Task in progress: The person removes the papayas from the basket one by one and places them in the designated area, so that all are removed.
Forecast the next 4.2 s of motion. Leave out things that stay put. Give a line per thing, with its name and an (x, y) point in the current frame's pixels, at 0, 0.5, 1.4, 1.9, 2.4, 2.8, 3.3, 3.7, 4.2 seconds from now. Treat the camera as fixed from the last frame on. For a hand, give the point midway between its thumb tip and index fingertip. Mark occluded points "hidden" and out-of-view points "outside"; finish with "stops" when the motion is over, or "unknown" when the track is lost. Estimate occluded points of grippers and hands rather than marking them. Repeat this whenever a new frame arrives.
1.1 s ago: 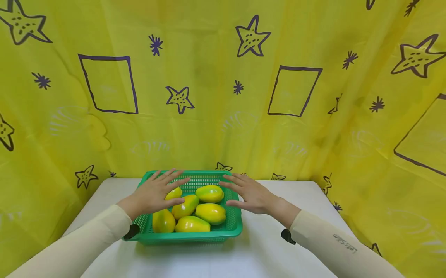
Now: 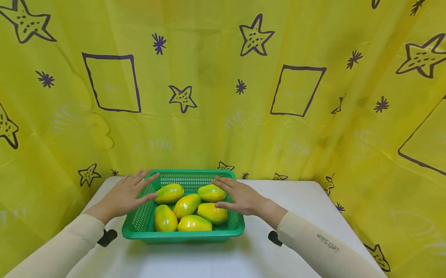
right hand: (216, 193) (215, 192) (212, 196) (213, 197) (212, 199) (211, 201) (210, 201) (210, 204) (210, 205)

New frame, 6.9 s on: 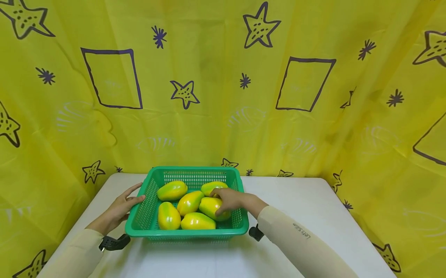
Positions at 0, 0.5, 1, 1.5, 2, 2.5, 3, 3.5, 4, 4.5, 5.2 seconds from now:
yellow-green papaya: (215, 208) (215, 207) (216, 206) (216, 205) (217, 203) (219, 202) (220, 200) (223, 199) (226, 196) (228, 195) (239, 189)
right hand: (215, 207) (215, 206) (217, 205) (217, 204) (218, 201) (220, 199) (222, 197) (225, 196) (227, 193) (231, 191) (243, 186)

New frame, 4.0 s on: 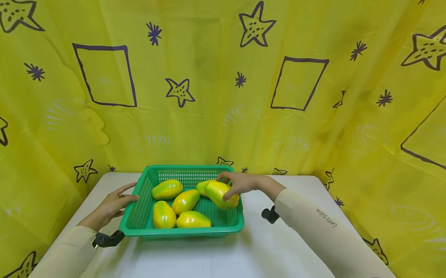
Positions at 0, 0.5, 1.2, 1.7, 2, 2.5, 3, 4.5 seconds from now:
yellow-green papaya: (222, 195) (224, 193) (235, 188) (240, 184) (244, 181) (251, 179) (254, 182) (255, 191)
right hand: (223, 192) (227, 189) (239, 184) (245, 179) (249, 177) (256, 175) (258, 179) (260, 188)

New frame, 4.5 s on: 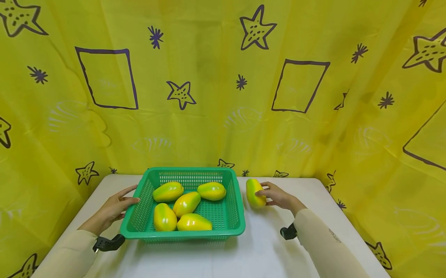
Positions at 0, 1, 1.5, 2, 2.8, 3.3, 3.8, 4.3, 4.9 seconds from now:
right hand: (261, 191) (262, 194) (262, 194) (261, 193) (262, 192) (264, 189) (260, 172) (242, 166) (224, 170)

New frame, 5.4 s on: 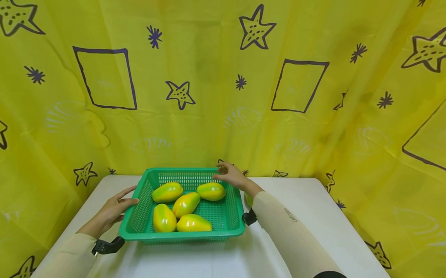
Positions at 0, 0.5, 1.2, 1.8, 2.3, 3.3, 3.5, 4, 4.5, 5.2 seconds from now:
right hand: (217, 172) (212, 173) (209, 181) (208, 186) (208, 188) (208, 190) stops

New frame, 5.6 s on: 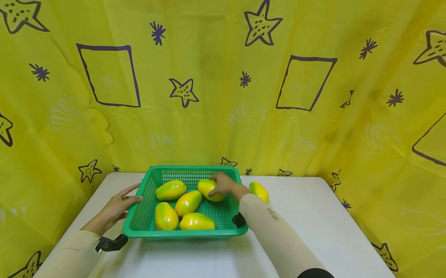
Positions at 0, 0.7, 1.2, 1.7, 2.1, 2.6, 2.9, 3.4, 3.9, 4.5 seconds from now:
yellow-green papaya: (211, 190) (212, 188) (215, 186) (217, 184) (220, 183) (224, 181) (226, 180) (231, 177) (238, 175) (253, 173)
right hand: (212, 188) (213, 185) (216, 182) (219, 181) (223, 179) (227, 178) (231, 177) (235, 175) (243, 172) (259, 170)

